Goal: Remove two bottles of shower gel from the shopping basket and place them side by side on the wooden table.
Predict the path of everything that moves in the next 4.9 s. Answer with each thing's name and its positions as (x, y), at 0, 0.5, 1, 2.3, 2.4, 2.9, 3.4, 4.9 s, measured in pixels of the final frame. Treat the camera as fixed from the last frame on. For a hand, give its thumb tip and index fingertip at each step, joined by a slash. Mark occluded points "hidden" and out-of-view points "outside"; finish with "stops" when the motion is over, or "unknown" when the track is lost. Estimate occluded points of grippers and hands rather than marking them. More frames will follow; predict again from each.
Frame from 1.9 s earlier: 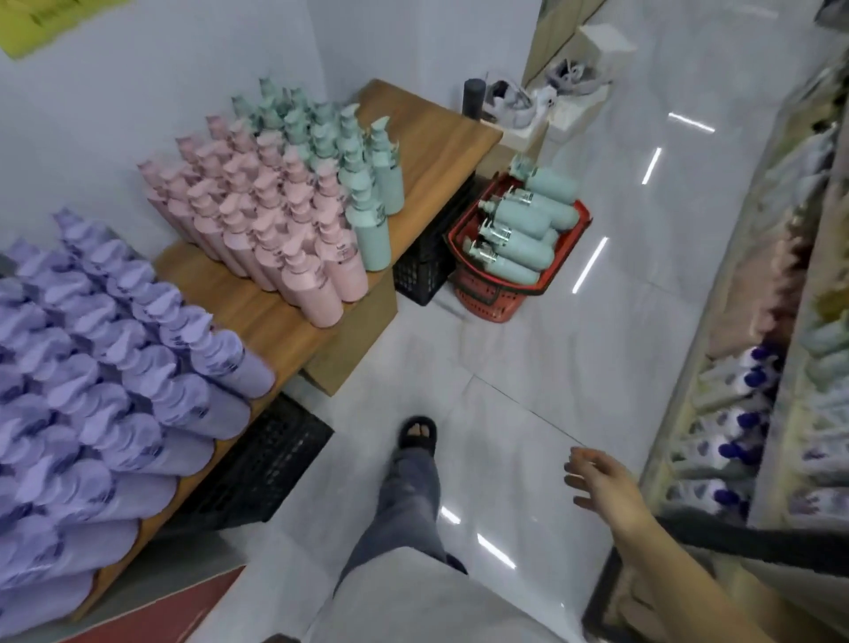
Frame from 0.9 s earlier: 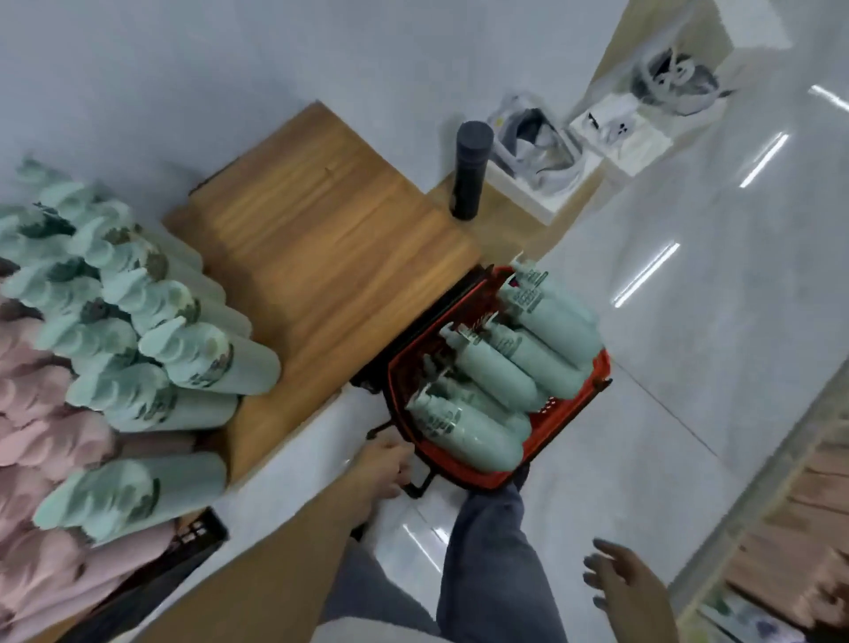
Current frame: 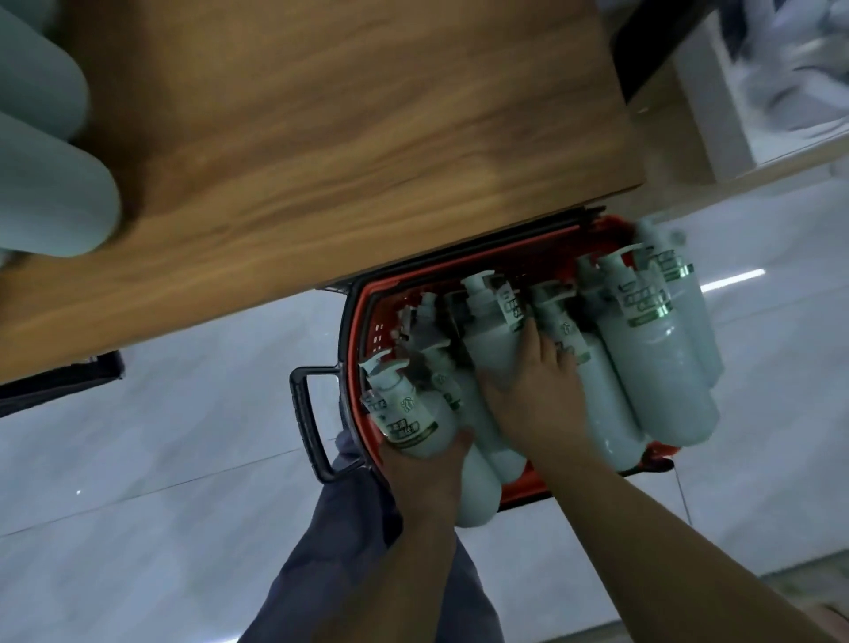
mint green shower gel pump bottle: (415, 422) (408, 423) hidden hidden hidden outside outside outside
mint green shower gel pump bottle: (500, 345) (503, 356) hidden hidden hidden outside outside outside
right hand: (480, 364)/(536, 317) (461, 365)/(522, 338) unknown

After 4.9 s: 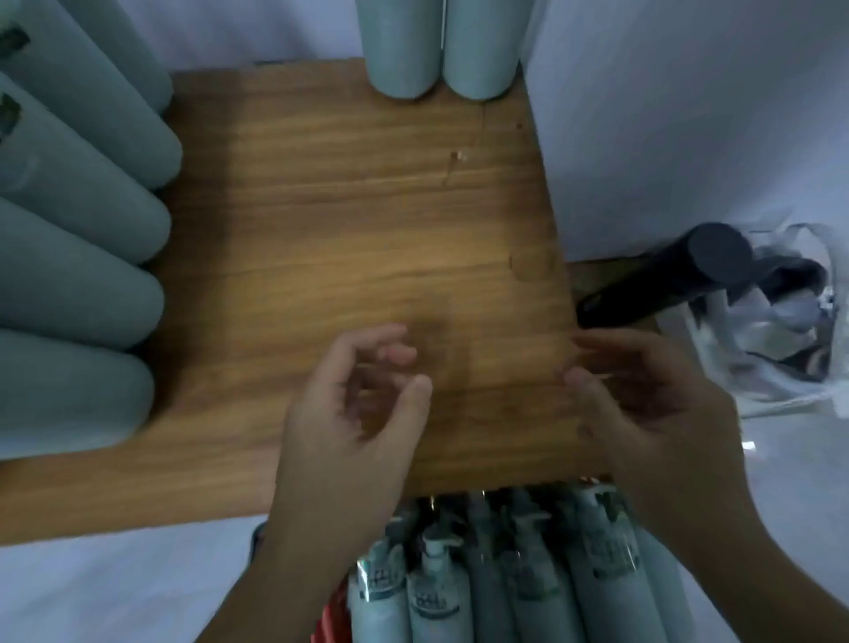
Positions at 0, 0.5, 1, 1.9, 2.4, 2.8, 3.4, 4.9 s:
mint green shower gel pump bottle: (541, 594) (558, 628) (554, 618) (558, 617) (492, 509) (323, 232) (356, 184) (403, 43)
mint green shower gel pump bottle: (613, 570) (620, 598) (615, 591) (663, 629) (628, 519) (591, 401) (514, 157) (518, 44)
left hand: (432, 397)/(420, 356) (568, 639)/(496, 588) (592, 630)/(518, 599) (603, 621)/(524, 604) unknown
right hand: (565, 397)/(572, 364) (597, 617)/(635, 566) (579, 603)/(628, 549) outside/(669, 573) unknown

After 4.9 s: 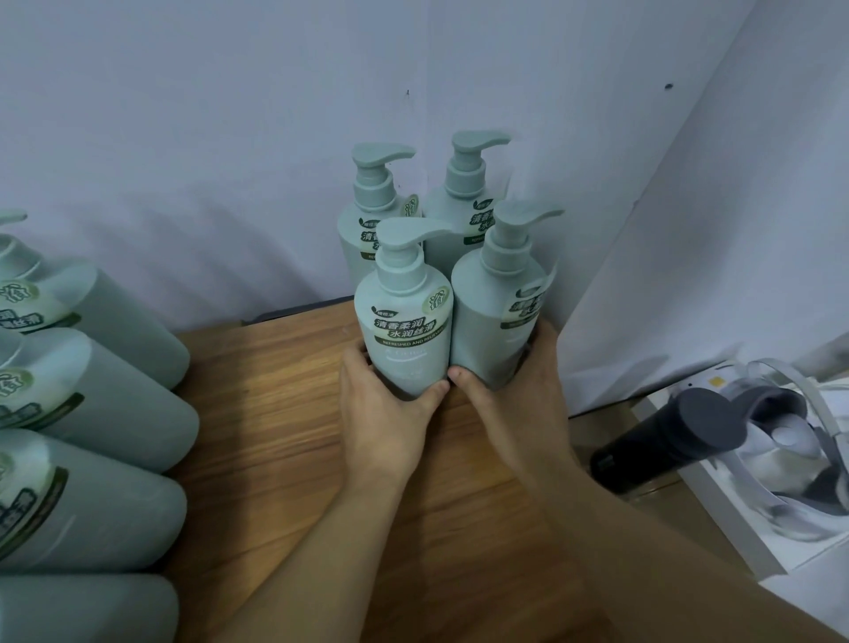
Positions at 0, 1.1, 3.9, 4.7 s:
mint green shower gel pump bottle: (405, 329) (406, 313) (383, 283) (383, 283)
mint green shower gel pump bottle: (496, 312) (501, 303) (502, 289) (502, 289)
mint green shower gel pump bottle: hidden hidden outside (457, 479)
mint green shower gel pump bottle: hidden hidden outside (605, 485)
left hand: (453, 383)/(384, 338) (444, 380)/(388, 326) outside (524, 504)/(406, 455)
right hand: (452, 372)/(520, 314) (464, 367)/(528, 305) outside (532, 514)/(600, 403)

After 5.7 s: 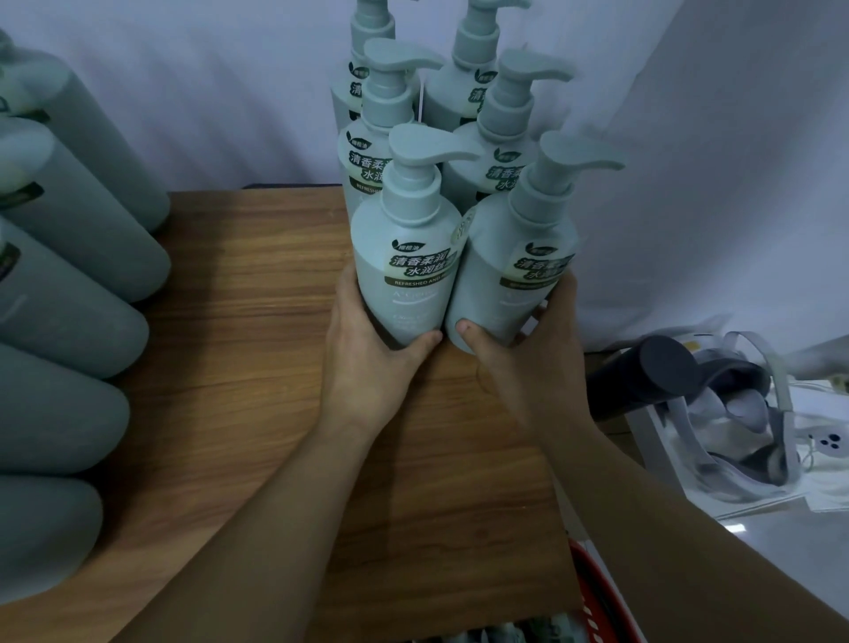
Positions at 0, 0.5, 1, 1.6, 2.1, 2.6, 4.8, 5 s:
mint green shower gel pump bottle: (406, 262) (406, 267) (406, 266) (382, 243) stops
mint green shower gel pump bottle: outside outside outside outside outside outside hidden (405, 462)
mint green shower gel pump bottle: outside outside outside outside outside outside hidden (564, 475)
left hand: (443, 335)/(371, 253) (439, 342)/(370, 264) (430, 351)/(374, 273) (419, 538)/(396, 487) outside outside unknown
right hand: (457, 320)/(534, 254) (460, 325)/(530, 253) (455, 324)/(523, 256) (602, 558)/(642, 499) outside outside unknown

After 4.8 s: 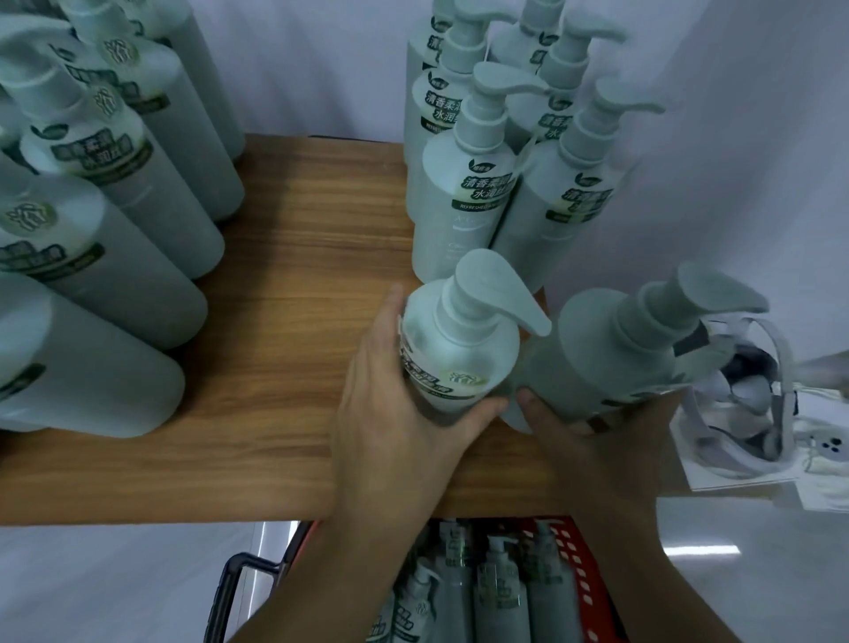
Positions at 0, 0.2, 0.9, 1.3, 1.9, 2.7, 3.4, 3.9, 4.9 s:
mint green shower gel pump bottle: hidden (448, 354) (456, 280) (454, 275) (457, 275) (452, 275) (455, 277) (455, 272) hidden
mint green shower gel pump bottle: hidden (583, 362) (565, 294) (565, 282) (564, 284) (558, 285) (560, 286) (558, 282) hidden
mint green shower gel pump bottle: (393, 611) (393, 611) (393, 611) (393, 611) (393, 611) (393, 611) (393, 611) (393, 611) outside
mint green shower gel pump bottle: (413, 613) (413, 613) (413, 613) (413, 613) (413, 613) (413, 613) (413, 613) (413, 613) (407, 633)

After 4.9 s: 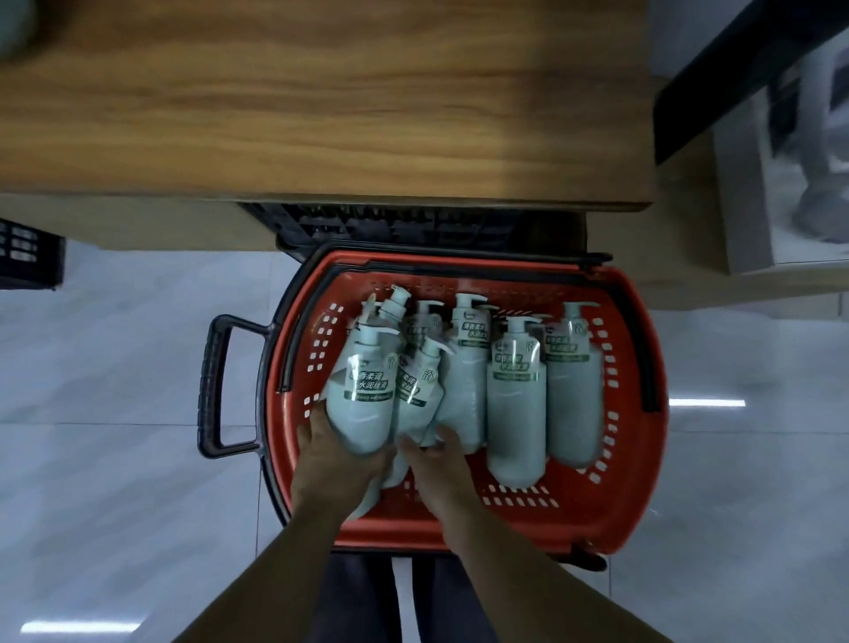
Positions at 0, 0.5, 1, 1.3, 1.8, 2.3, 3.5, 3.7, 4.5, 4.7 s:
mint green shower gel pump bottle: (361, 404) (309, 425) (256, 408) (186, 310) hidden outside outside outside outside outside
mint green shower gel pump bottle: (415, 400) (427, 404) (447, 409) (592, 347) hidden outside outside outside outside outside
left hand: (400, 451)/(333, 406) (350, 459)/(301, 410) (319, 458)/(247, 381) (330, 391)/(204, 258) (566, 25)/outside outside outside (545, 1)/outside (539, 40)/outside (543, 35)/outside

